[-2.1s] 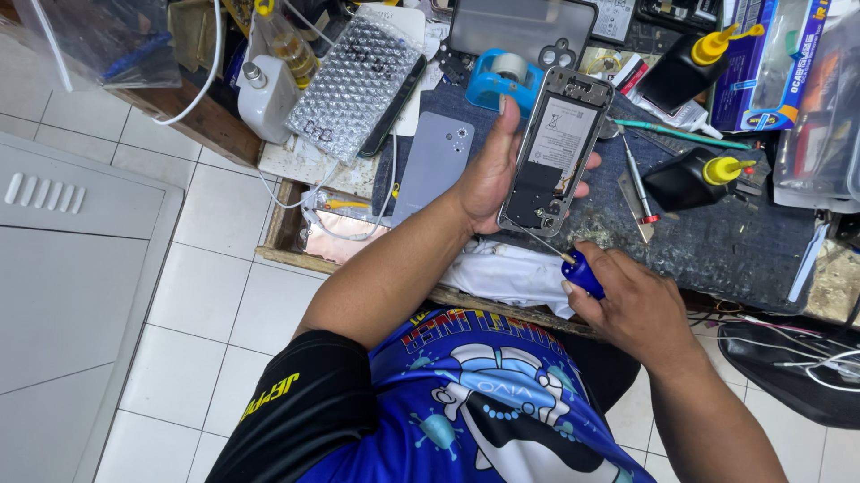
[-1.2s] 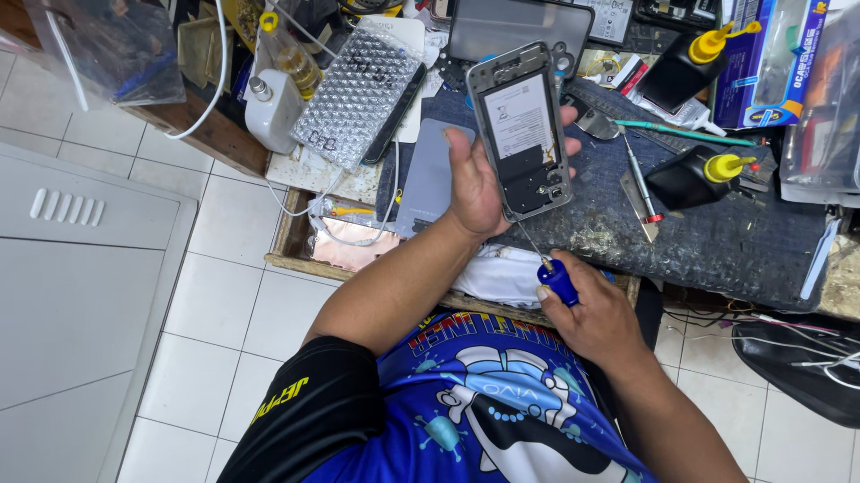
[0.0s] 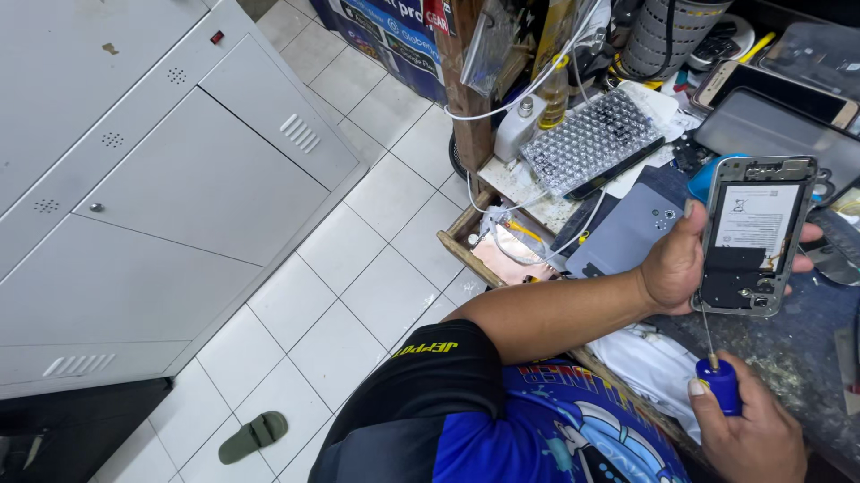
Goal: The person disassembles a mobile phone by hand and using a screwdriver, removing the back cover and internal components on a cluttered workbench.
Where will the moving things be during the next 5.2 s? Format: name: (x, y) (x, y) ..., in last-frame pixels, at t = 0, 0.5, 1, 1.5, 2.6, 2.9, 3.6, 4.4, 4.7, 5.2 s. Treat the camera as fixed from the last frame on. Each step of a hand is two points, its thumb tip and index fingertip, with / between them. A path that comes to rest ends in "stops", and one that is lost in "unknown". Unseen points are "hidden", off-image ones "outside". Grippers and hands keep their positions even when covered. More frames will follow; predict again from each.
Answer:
opened phone body with exposed battery: (754, 235) (744, 226) (711, 214) (711, 212) (695, 187) (745, 230) (738, 207) (745, 218) (712, 208) (719, 196)
blue rotary tool with metal tip: (719, 384) (728, 376) (692, 367) (683, 359) (689, 340) (680, 384) (695, 362) (695, 372) (664, 359) (680, 355)
left hand: (686, 203)/(781, 212) (699, 201)/(760, 218) (637, 196)/(746, 196) (631, 196)/(741, 190) (700, 215)/(707, 187) (679, 193)/(774, 204) (652, 191)/(772, 189) (661, 202)/(772, 189) (641, 231)/(735, 182) (637, 193)/(750, 170)
right hand: (694, 385)/(724, 357) (706, 378)/(726, 360) (672, 374)/(695, 343) (661, 360)/(683, 333) (684, 329)/(680, 315) (679, 373)/(675, 345) (676, 369)/(693, 337) (677, 370)/(693, 342) (654, 360)/(657, 333) (663, 358)/(677, 331)

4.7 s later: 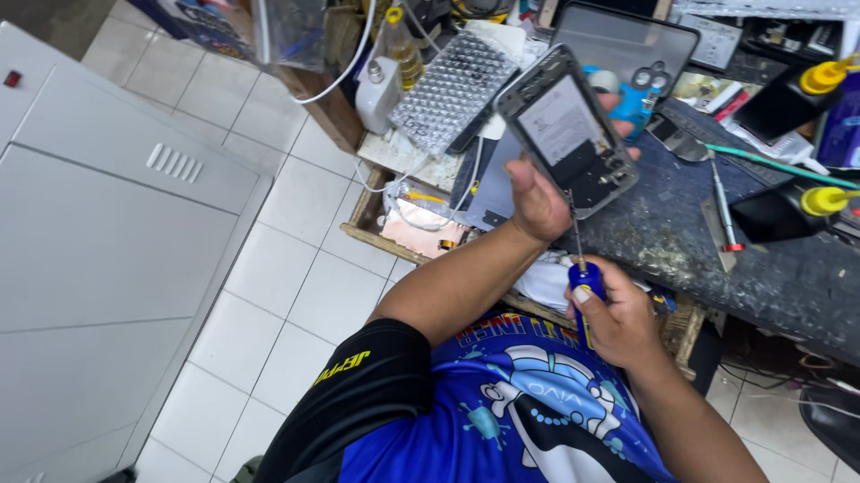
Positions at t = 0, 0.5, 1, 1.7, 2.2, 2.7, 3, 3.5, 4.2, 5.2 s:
opened phone body with exposed battery: (567, 131) (573, 118) (583, 120) (574, 135) (563, 121) (563, 122) (562, 121) (572, 129) (569, 124) (576, 126)
blue rotary tool with metal tip: (586, 286) (597, 278) (603, 282) (591, 269) (598, 277) (592, 276) (590, 274) (584, 267) (587, 272) (594, 272)
left hand: (509, 176)/(583, 99) (494, 140)/(591, 83) (506, 132)/(606, 88) (499, 145)/(600, 100) (484, 132)/(593, 90) (487, 132)/(590, 93) (487, 137)/(590, 93) (494, 139)/(597, 99) (492, 137)/(595, 95) (499, 122)/(603, 94)
right hand: (577, 290)/(574, 264) (583, 287)/(589, 256) (587, 292)/(599, 257) (578, 279)/(586, 245) (582, 286)/(591, 253) (578, 285)/(587, 252) (576, 282)/(581, 250) (570, 276)/(575, 246) (573, 281)/(576, 250) (579, 281)/(585, 249)

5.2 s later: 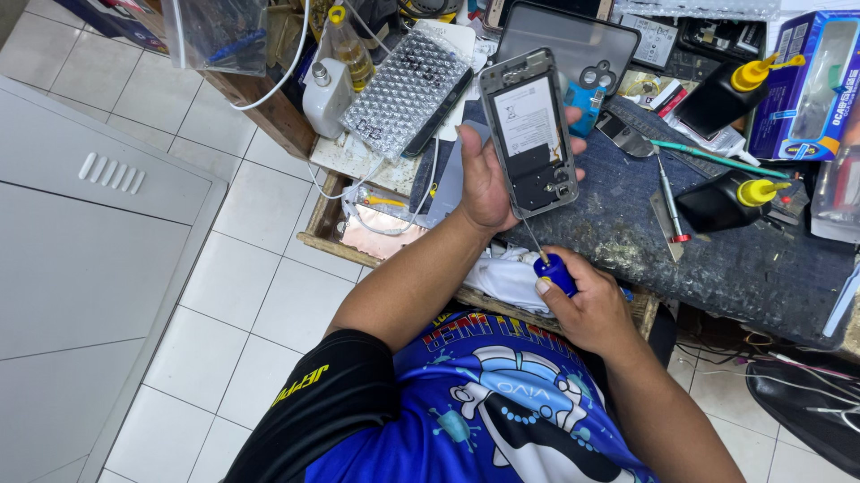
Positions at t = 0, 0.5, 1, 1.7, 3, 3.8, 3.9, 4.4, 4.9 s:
opened phone body with exposed battery: (529, 133) (520, 128) (526, 126) (529, 134) (581, 200) (594, 210) stops
blue rotary tool with metal tip: (554, 274) (556, 280) (554, 276) (560, 272) hidden hidden (701, 386) (672, 301) (655, 325)
left hand: (455, 129)/(555, 101) (445, 136)/(540, 94) (452, 142)/(548, 95) (452, 139)/(552, 98) (559, 269)/(578, 247) (522, 294)/(537, 275) (486, 262)/(498, 243) (438, 202)/(420, 209) (444, 188)/(441, 193)

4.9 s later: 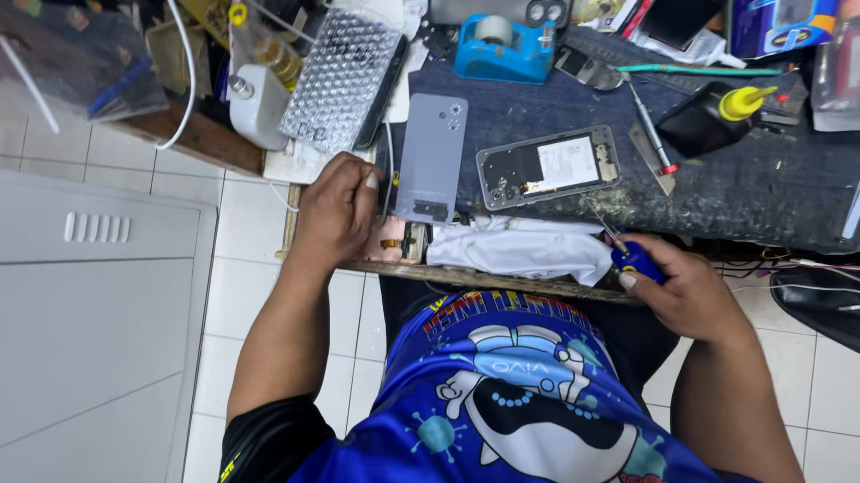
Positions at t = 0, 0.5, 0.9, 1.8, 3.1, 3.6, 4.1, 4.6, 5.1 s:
blue rotary tool with metal tip: (636, 262) (642, 246) (671, 196) (634, 186) (577, 242) (576, 245) (582, 251) stops
left hand: (373, 176)/(371, 182) (326, 119)/(298, 134) (117, 263)/(138, 270) (234, 191)/(177, 174) (639, 37)/(653, 23) (630, 28)/(642, 13) (182, 246)/(56, 232) (155, 159)/(144, 147) (540, 188)/(532, 169)
right hand: (623, 281)/(620, 244) (631, 262)/(625, 226) (655, 208)/(639, 180) (622, 207)/(612, 177) (599, 256)/(603, 218) (608, 257)/(614, 222) (621, 247)/(618, 218) (632, 260)/(632, 230) (720, 164)/(733, 160)

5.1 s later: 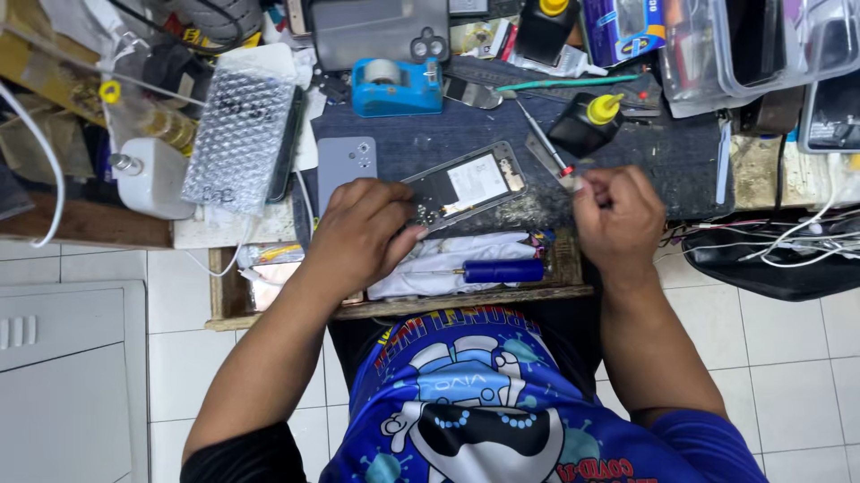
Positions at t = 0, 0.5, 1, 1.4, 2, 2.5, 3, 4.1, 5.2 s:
opened phone body with exposed battery: (461, 186) (461, 186) (461, 186) (461, 186) (461, 186) (461, 186) (414, 194) (467, 188) (467, 188)
gray-blue phone back cover: (347, 165) (347, 165) (347, 165) (347, 165) (347, 165) (347, 165) (347, 165) (303, 165) (395, 60)
silver screwdriver with red cap: (544, 140) (544, 140) (544, 140) (544, 140) hidden hidden (537, 123) (620, 143) (618, 154)
black bottle with yellow nozzle: (586, 125) (618, 116) (729, 139) (744, 137) hidden hidden (692, 159) stops
left hand: (417, 231)/(404, 214) (479, 176)/(472, 161) (481, 155)/(474, 139) (470, 147)/(463, 126) (442, 245)/(439, 178) (396, 239)/(380, 183) (387, 255)/(367, 169) (276, 231)/(266, 191) (358, 98)/(358, 70)
right hand: (578, 180)/(588, 174) (604, 142)/(651, 102) (694, 162)/(737, 156) (726, 181)/(766, 166) unknown

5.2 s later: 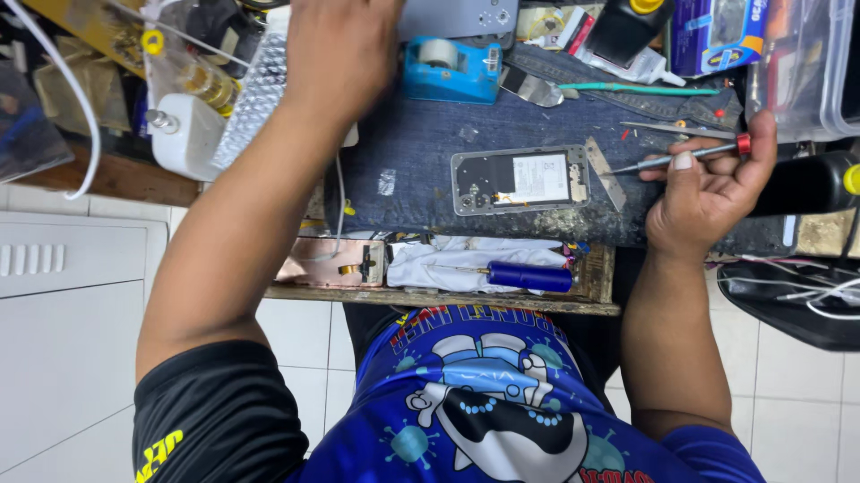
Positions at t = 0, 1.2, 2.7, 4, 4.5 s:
opened phone body with exposed battery: (520, 180) (514, 185) (487, 181) stops
gray-blue phone back cover: (457, 16) (441, 34) stops
silver screwdriver with red cap: (685, 156) (596, 134) (582, 118) (584, 117) (586, 108)
left hand: (410, 58)/(415, 24) (517, 191)/(545, 130) (557, 154)/(558, 145) (325, 89)/(353, 75) unknown
right hand: (686, 150)/(760, 121) (577, 140)/(629, 94) (558, 131)/(585, 88) (562, 142)/(617, 84) (568, 131)/(620, 83)

